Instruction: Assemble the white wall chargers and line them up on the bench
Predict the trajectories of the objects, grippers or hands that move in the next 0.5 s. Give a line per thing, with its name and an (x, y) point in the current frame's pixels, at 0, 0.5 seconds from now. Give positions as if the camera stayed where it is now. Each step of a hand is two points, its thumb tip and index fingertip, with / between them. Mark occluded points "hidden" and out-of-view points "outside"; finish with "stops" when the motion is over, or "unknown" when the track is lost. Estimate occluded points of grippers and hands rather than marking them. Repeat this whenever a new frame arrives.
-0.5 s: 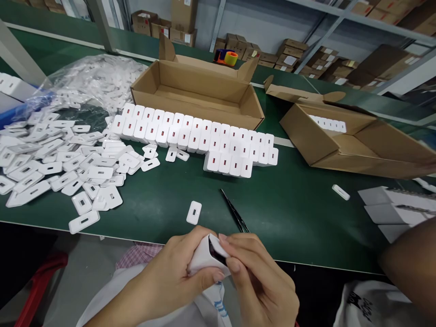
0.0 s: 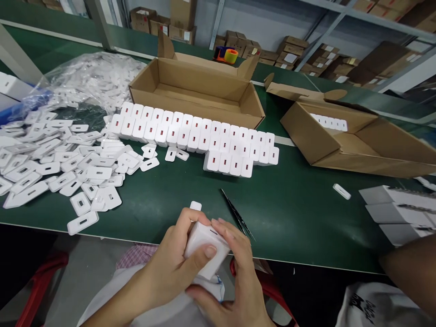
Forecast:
white charger faceplate: (213, 233) (208, 250)
left hand: (220, 241)/(209, 231) (207, 224)/(212, 245)
right hand: (197, 275)/(217, 228) (220, 256)/(206, 257)

